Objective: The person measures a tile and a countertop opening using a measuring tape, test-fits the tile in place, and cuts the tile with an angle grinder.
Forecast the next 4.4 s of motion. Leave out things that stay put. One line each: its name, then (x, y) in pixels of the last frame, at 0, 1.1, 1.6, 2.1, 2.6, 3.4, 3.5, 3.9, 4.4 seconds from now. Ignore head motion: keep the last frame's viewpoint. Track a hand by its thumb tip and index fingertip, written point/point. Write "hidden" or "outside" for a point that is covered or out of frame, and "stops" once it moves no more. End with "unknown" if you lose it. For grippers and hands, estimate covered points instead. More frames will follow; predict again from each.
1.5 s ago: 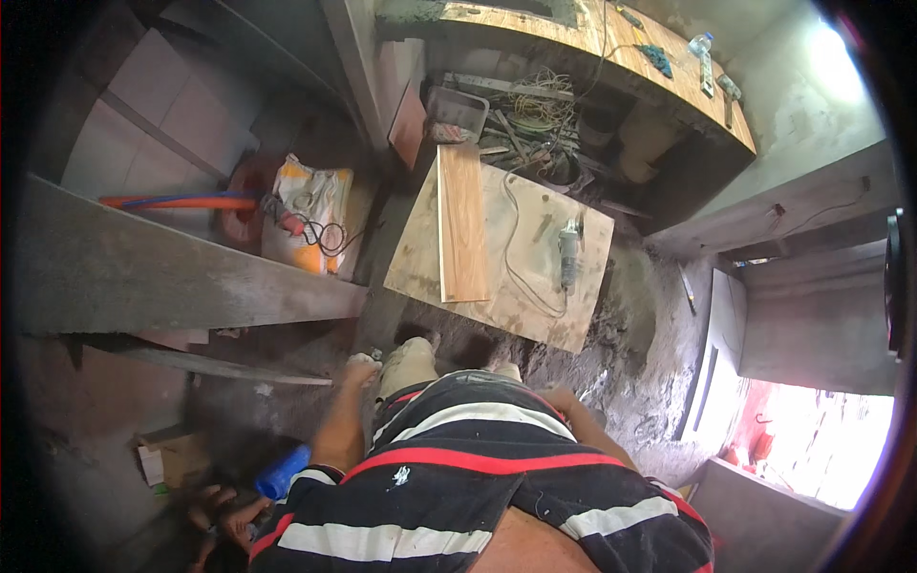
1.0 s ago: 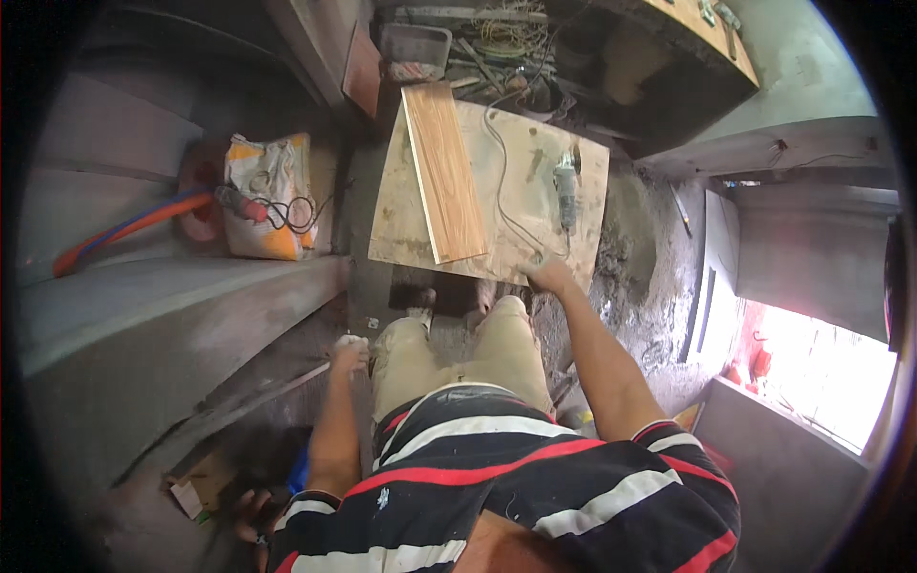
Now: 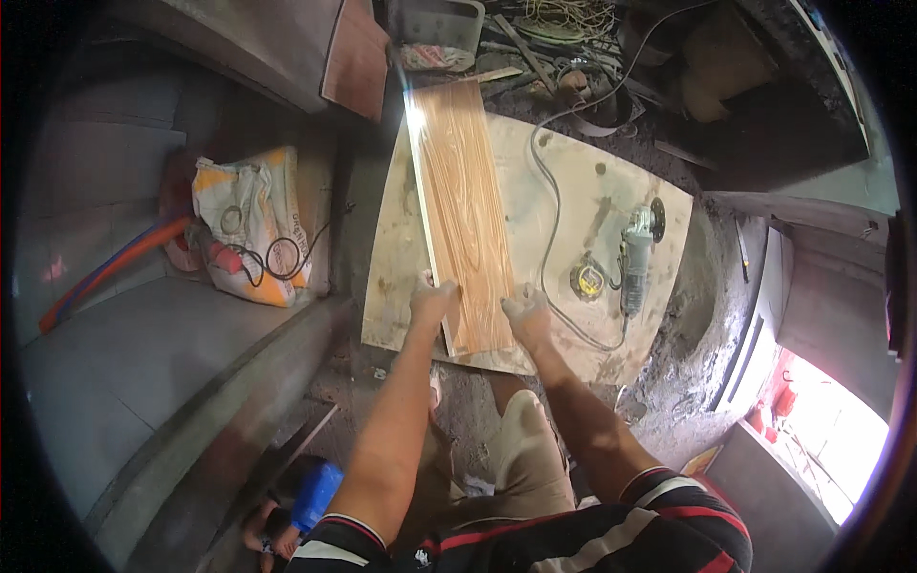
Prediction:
left hand: (454, 281)/(435, 274) (421, 372)/(429, 350) (174, 128)/(226, 141) unknown
right hand: (501, 302)/(520, 285) (556, 368)/(566, 377) (614, 247)/(583, 237) unknown

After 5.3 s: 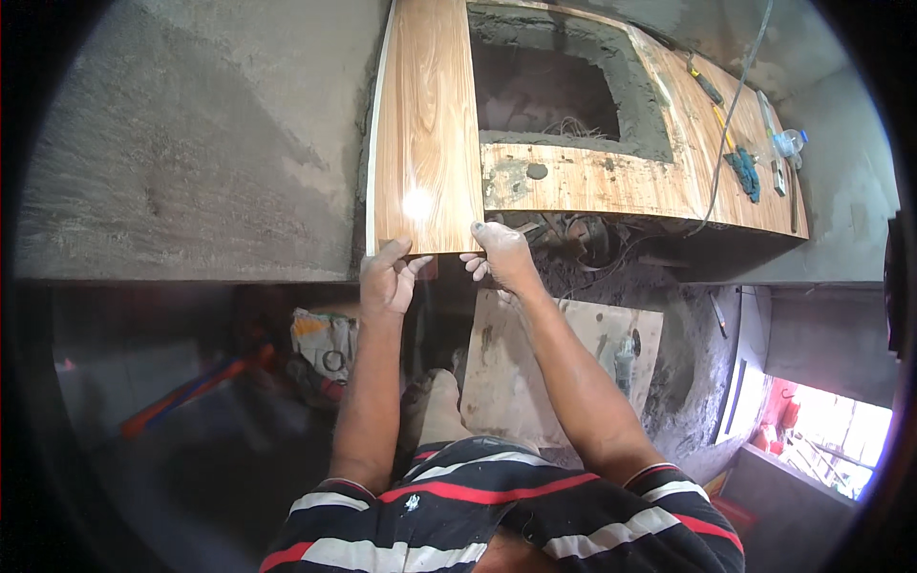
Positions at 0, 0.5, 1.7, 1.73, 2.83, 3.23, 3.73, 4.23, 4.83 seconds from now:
wood-grain tile: (426, 122) (426, 126) (427, 120) (428, 120) (426, 115) (440, 133) (405, 112) (438, 114) (417, 117)
left hand: (404, 240)/(402, 222) (411, 237)/(410, 223) (404, 238)/(403, 223) (403, 238)/(402, 223) (453, 199)/(456, 197) (487, 228)/(472, 226) (475, 192)/(469, 163) (456, 211)/(437, 166) (440, 203)/(457, 170)
right hand: (475, 223)/(467, 238) (484, 234)/(497, 229) (507, 208)/(486, 191) (506, 214)/(485, 197) (578, 495)/(579, 491) (603, 444)/(603, 441) (576, 486)/(578, 484) (577, 490)/(581, 487) (574, 482)/(576, 481)

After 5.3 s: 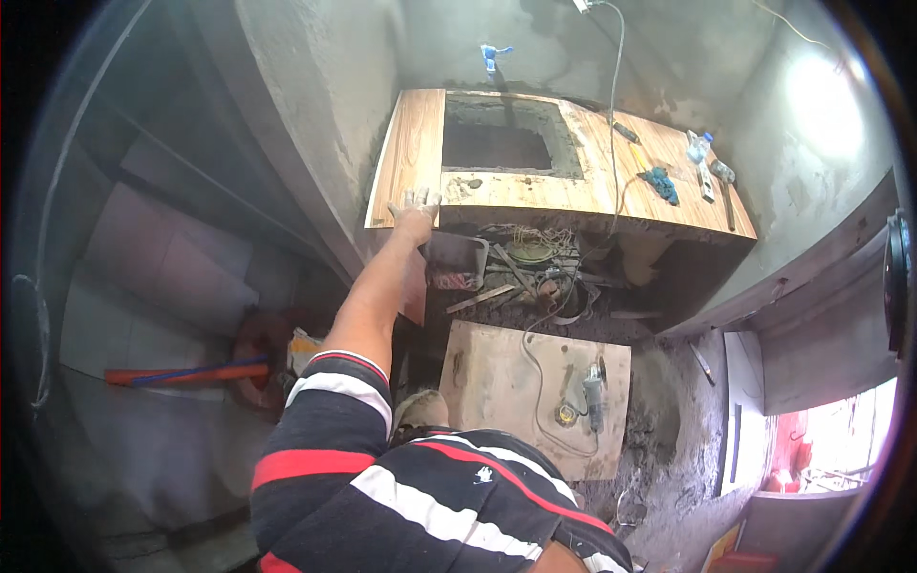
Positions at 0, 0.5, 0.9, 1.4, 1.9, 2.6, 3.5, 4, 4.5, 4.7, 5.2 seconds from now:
left hand: (424, 219)/(438, 196) (420, 220)/(435, 194) (423, 220)/(438, 198) (400, 232)/(396, 240) (398, 214)/(397, 213) (396, 218)/(396, 215) (396, 219)/(395, 216) (397, 223)/(395, 221) (399, 223)/(396, 220) (402, 224)/(400, 222) (406, 217)/(405, 215)

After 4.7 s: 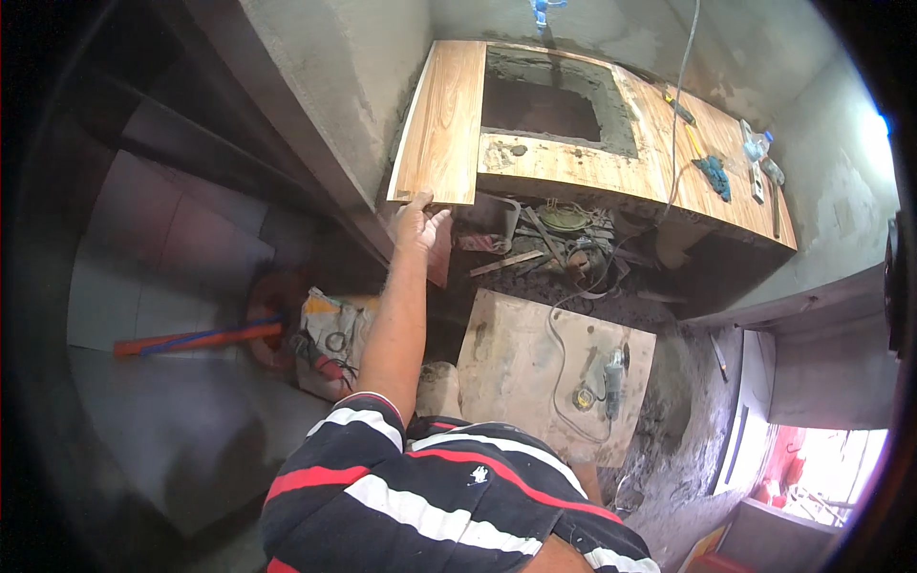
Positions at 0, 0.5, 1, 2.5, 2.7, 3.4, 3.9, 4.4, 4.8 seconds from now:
left hand: (429, 192)/(427, 188) (434, 184)/(433, 181) (436, 185)/(432, 178) (445, 204)/(451, 205) (433, 183)/(438, 191) (446, 126)/(426, 115) (445, 127)/(425, 113) (441, 115)/(420, 106) (432, 95)/(408, 102)
right hand: (568, 460)/(568, 461) (567, 462)/(566, 463) (563, 471)/(563, 472) (567, 453)/(568, 453) (564, 470)/(567, 467) (495, 267)/(491, 265) (463, 200)/(457, 206) (453, 177)/(453, 189) (449, 170)/(455, 172)

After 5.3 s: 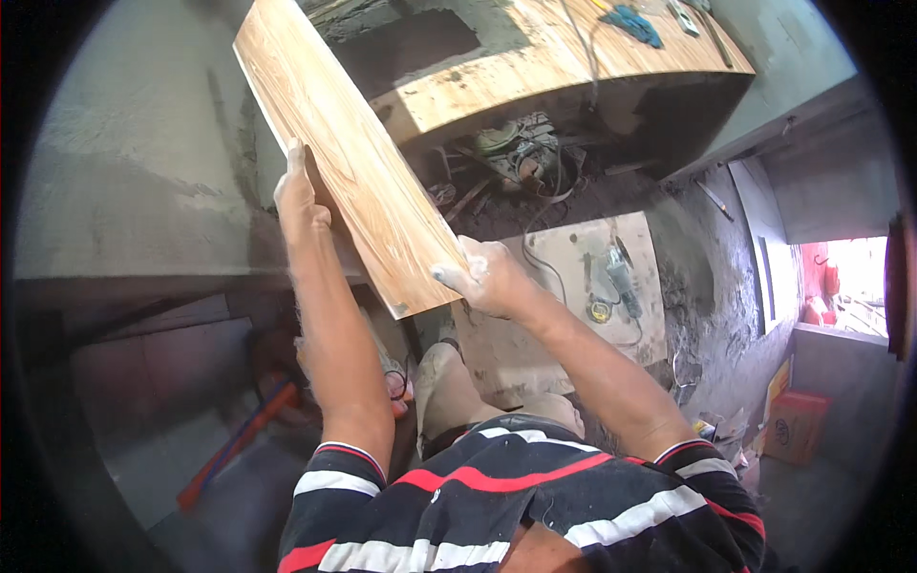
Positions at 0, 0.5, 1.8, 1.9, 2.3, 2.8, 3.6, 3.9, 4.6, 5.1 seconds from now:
wood-grain tile: (344, 155) (512, 322) (486, 302) (486, 301) (504, 300) (491, 304) stops
corded angle grinder: (622, 279) (622, 279) (622, 279) (622, 279) (622, 279) (621, 272) (654, 341) (642, 352) (636, 348) (661, 338)
left hand: (299, 141)/(311, 154) (509, 364)/(514, 341) (477, 312)/(466, 316) (480, 313)/(468, 317) (496, 342)/(487, 339) (523, 425)/(511, 422) (588, 351)/(590, 352) (496, 357)/(493, 360) (525, 346)/(521, 346) (471, 316)/(454, 323)
right hand: (440, 271)/(451, 258) (602, 402)/(613, 397) (531, 343)/(539, 332) (538, 352)/(548, 339) (607, 363)/(617, 356) (616, 294)/(632, 279) (641, 357)/(647, 339) (624, 366)/(628, 355) (627, 359)/(630, 352) (647, 350)/(648, 344)

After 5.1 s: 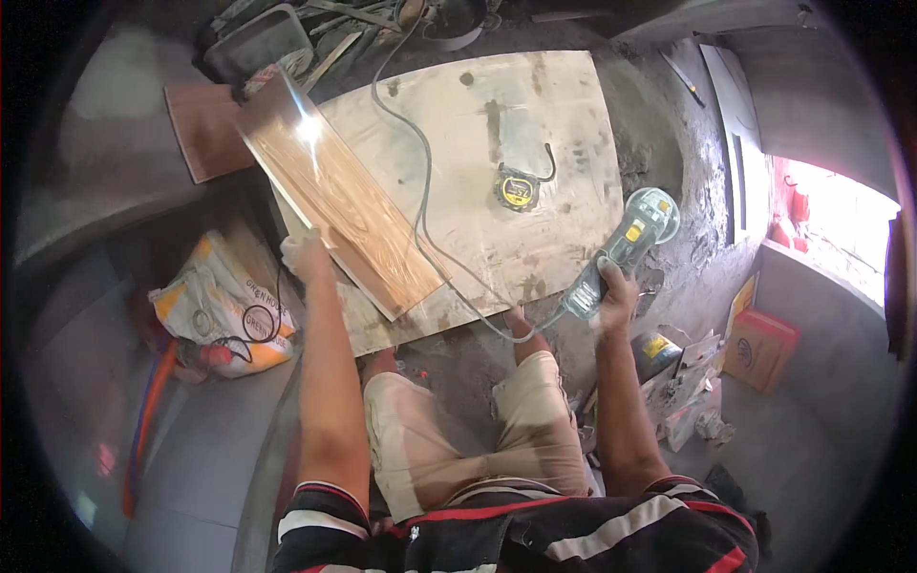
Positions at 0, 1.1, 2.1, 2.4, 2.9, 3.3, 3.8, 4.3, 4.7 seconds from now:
wood-grain tile: (340, 198) (324, 219) (543, 102) (621, 203) (590, 189) (569, 207) (518, 200) (532, 205) (524, 199)
corded angle grinder: (625, 248) (588, 297) (591, 330) (582, 379) (557, 397) (558, 392) (567, 378) (560, 372) (561, 361)
yellow and black tape measure: (516, 191) (516, 191) (516, 191) (516, 191) (516, 191) (516, 191) (516, 191) (516, 191) (479, 156)
left hand: (310, 221)/(292, 235) (230, 167)/(237, 163) outside (712, 142)/(690, 142) (703, 145)/(688, 143) (653, 155)/(639, 157) (594, 130)/(580, 129) (565, 168)/(567, 136) (454, 175)/(478, 149)
right hand: (596, 265)/(598, 253) (565, 311)/(567, 305) (575, 348)/(579, 341) (552, 392)/(557, 384) (529, 403)/(533, 398) (533, 400)/(537, 395) (542, 390)/(546, 383) (534, 380)/(538, 375) (539, 371)/(542, 366)

